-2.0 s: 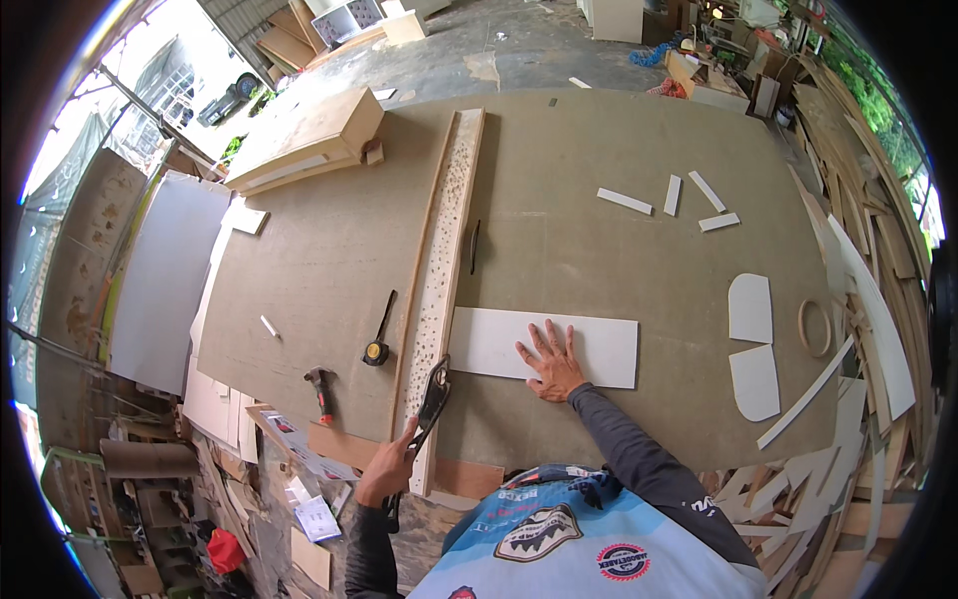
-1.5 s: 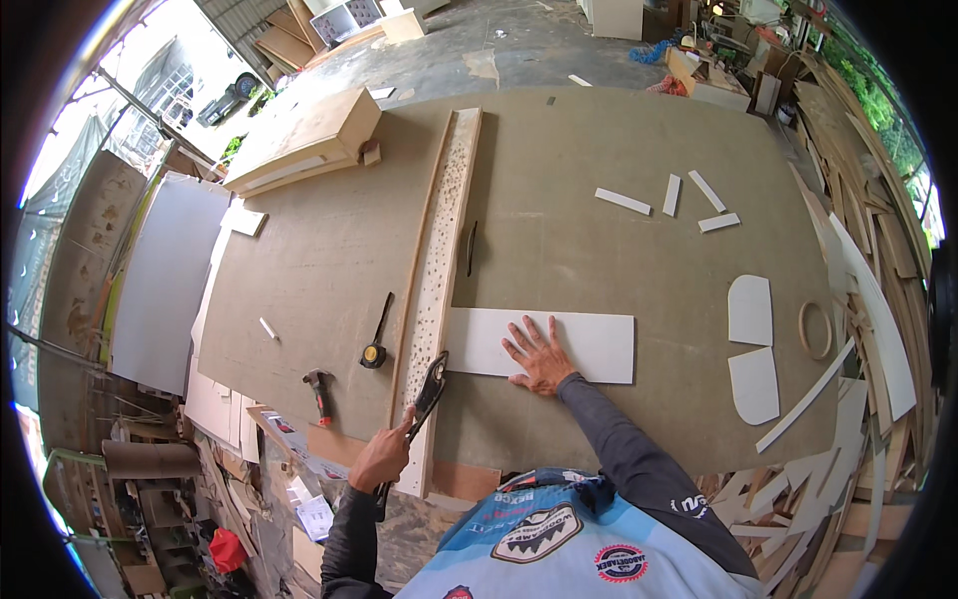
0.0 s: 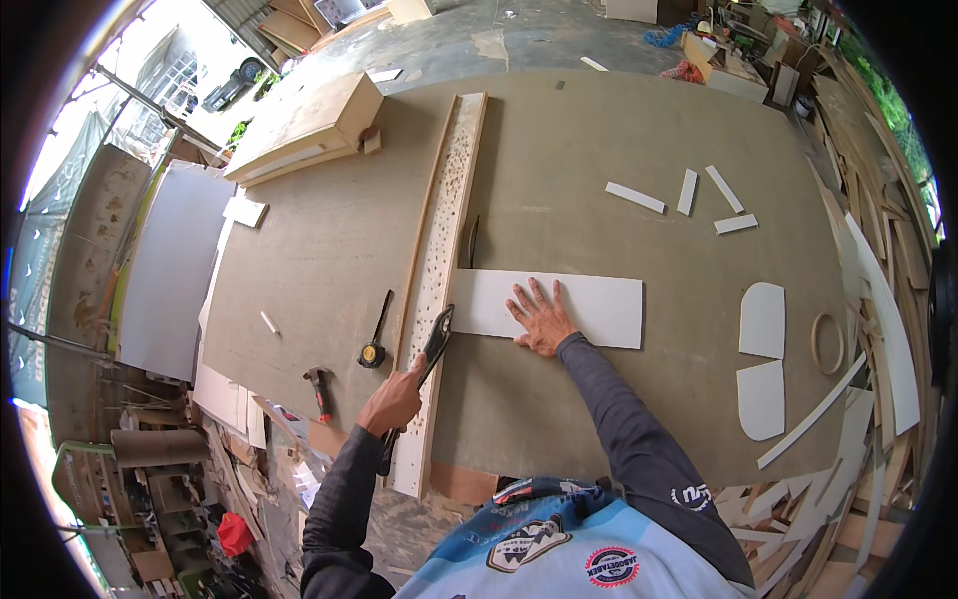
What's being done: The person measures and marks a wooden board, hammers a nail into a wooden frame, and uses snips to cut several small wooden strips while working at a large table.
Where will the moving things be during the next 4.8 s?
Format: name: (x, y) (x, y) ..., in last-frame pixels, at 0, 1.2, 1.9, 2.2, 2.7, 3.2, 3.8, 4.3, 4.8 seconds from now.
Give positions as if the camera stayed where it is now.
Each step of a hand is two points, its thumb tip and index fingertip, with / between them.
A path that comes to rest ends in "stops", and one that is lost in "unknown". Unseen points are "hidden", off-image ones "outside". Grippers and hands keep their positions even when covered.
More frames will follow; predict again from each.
white rectangular board: (548, 307) (553, 258) (564, 249) (600, 298) (605, 303) (606, 303) (608, 299) (536, 354) (539, 349)
black push stick: (419, 374) (426, 317) (435, 275) (448, 225) (452, 198) (507, 190) (436, 360) (408, 426) (421, 431)
small white strip: hidden hidden (471, 217) (471, 185) (482, 174) (610, 170) stops
left hand: (408, 397)/(416, 353) (416, 327)/(428, 292) (427, 282)/(439, 258) (445, 229)/(452, 221) (454, 194)/(458, 196) (503, 193)/(520, 170) (418, 388)/(423, 348) (398, 456)/(394, 416) (409, 461)/(410, 422)
right hand: (515, 340)/(508, 302) (522, 287)/(515, 251) (538, 285)/(534, 248) (572, 337)/(576, 298) (578, 343)/(583, 304) (576, 342)/(579, 302) (606, 342)/(603, 276) (539, 391)/(530, 337) (526, 382)/(523, 348)

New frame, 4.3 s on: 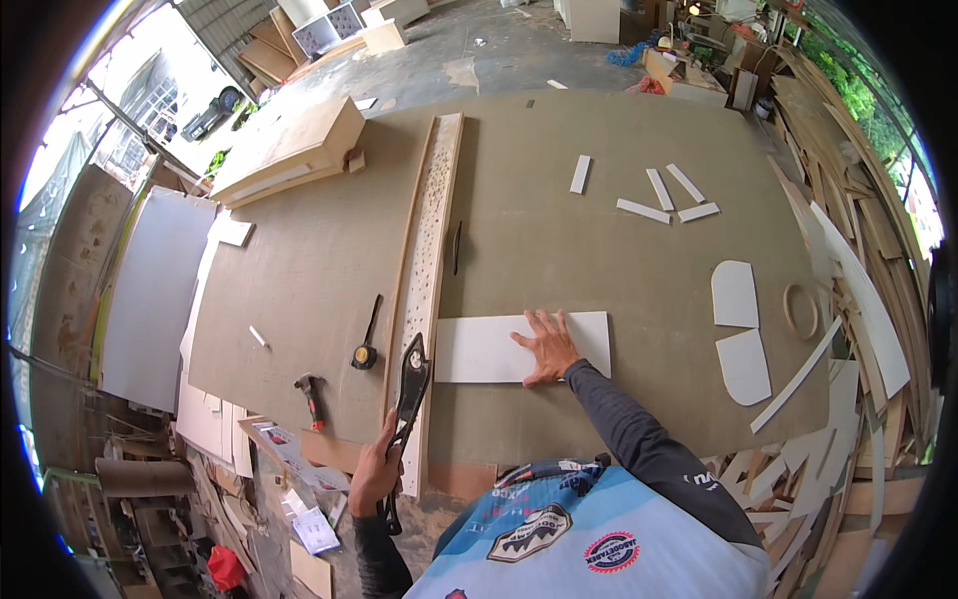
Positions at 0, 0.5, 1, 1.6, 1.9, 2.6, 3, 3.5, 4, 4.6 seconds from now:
white rectangular board: (522, 347) (525, 342) (524, 323) (522, 301) (523, 288) (524, 260) (528, 248) (557, 264) stops
black push stick: (404, 419) (417, 425) (414, 397) (416, 366) (415, 355) (417, 317) (420, 301) (430, 246) (443, 208) (488, 206)
small white strip: hidden hidden hidden hidden hidden hidden (452, 243) (454, 205) (466, 188) (562, 178)
left hand: (396, 450)/(391, 410) (407, 457)/(405, 417) (405, 425)/(408, 384) (403, 394)/(410, 352) (402, 377)/(412, 336) (405, 331)/(416, 297) (410, 312)/(421, 281) (426, 250)/(434, 232) (440, 208)/(443, 206) (482, 214)/(493, 190)

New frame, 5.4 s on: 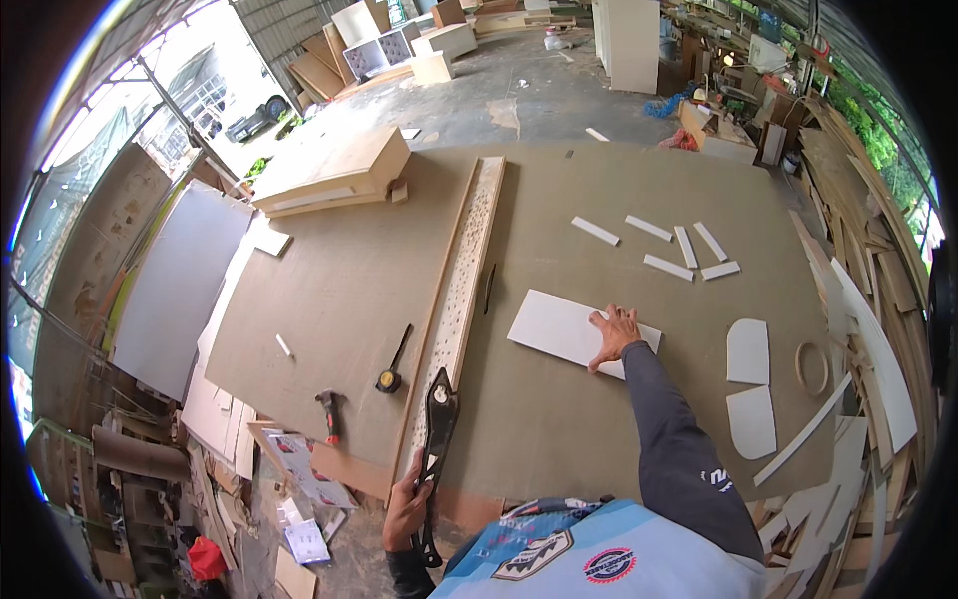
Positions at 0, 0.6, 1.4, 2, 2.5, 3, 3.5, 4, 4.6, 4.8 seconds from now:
white rectangular board: (582, 334) (533, 378) (537, 362) (540, 350) (542, 334) (546, 313) (550, 295) (592, 327) stops
black push stick: (431, 457) (430, 476) (436, 423) (437, 402) (441, 382) (448, 351) (452, 327) (466, 284) (480, 249) (495, 244)
small white strip: hidden hidden hidden hidden hidden hidden (485, 277) (492, 246) (501, 234) (529, 236)
left hand: (428, 486)/(418, 452) (425, 498)/(422, 465) (422, 443)/(433, 407) (426, 423)/(434, 386) (426, 403)/(437, 367) (433, 366)/(445, 334) (439, 337)/(451, 307) (462, 283)/(464, 282) (473, 250)/(477, 243) (490, 248)/(499, 233)
right hand: (594, 373)/(592, 319) (521, 416)/(521, 390) unknown

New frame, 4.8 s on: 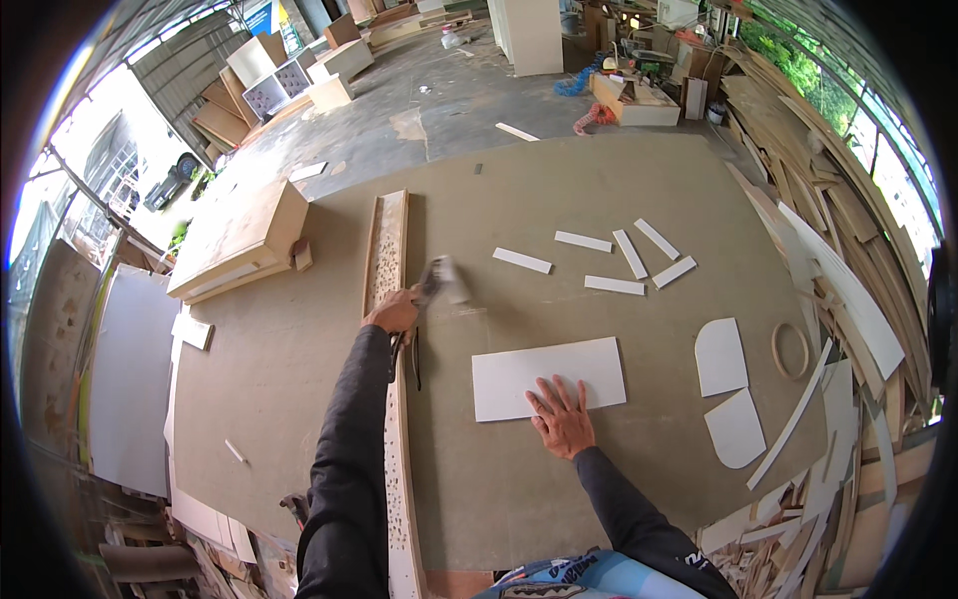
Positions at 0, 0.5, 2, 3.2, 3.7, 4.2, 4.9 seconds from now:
white rectangular board: (548, 379) (549, 375) (486, 429) (480, 370) (483, 345) (516, 355) (529, 369)
black push stick: (415, 302) (416, 395) (397, 516) (388, 450) (385, 421) (393, 350) (404, 288)
small white strip: (452, 280) (561, 281) stops
small white strip: hidden hidden hidden hidden (412, 354) (413, 301) (421, 273)
left hand: (410, 309)/(417, 287) (405, 420)/(410, 382) (388, 544)/(388, 502) (376, 472)/(380, 431) (374, 440)/(380, 401) (386, 362)/(395, 342) (399, 297)/(402, 286)
right hand: (536, 418)/(531, 393) (555, 417)/(544, 356) (491, 463)/(472, 438) (483, 404)/(465, 379) (481, 377)/(464, 353) (517, 390)/(507, 366) (529, 406)/(520, 380)

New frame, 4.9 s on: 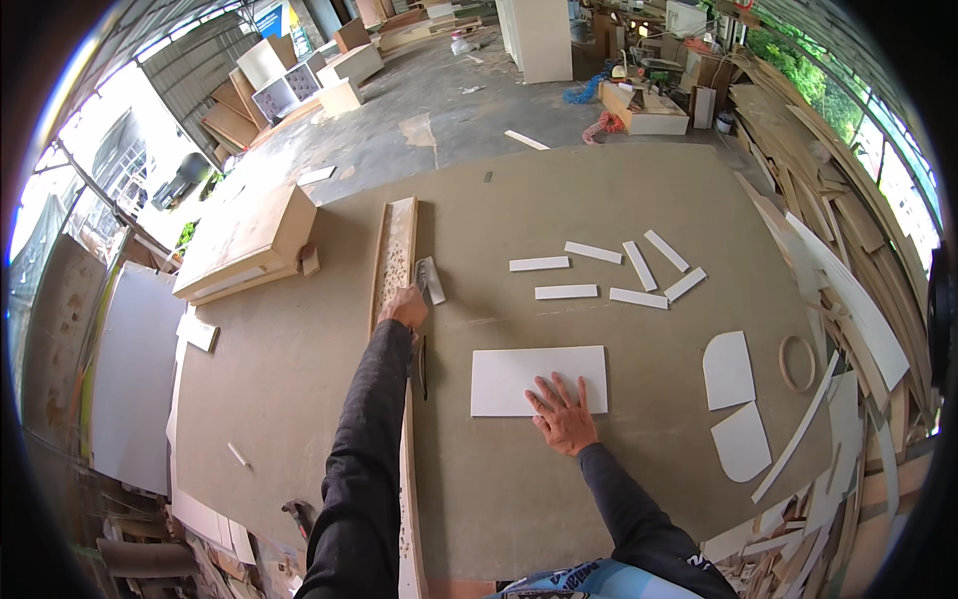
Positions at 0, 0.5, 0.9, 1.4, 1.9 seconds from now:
white rectangular board: (539, 380) (543, 376) (512, 429) (486, 448) (485, 433)
black push stick: (415, 295) (419, 373) (368, 515) (401, 545) (402, 522)
small white strip: (433, 280) (519, 275) stops
left hand: (410, 303)/(413, 293) (412, 393)/(416, 354) (367, 546)/(353, 512) (397, 574)/(388, 540) (393, 548)/(392, 511)
right hand: (538, 417)/(530, 391) (560, 419)/(555, 354) (540, 468)/(527, 413) (497, 482)/(485, 459) (494, 465)/(481, 441)

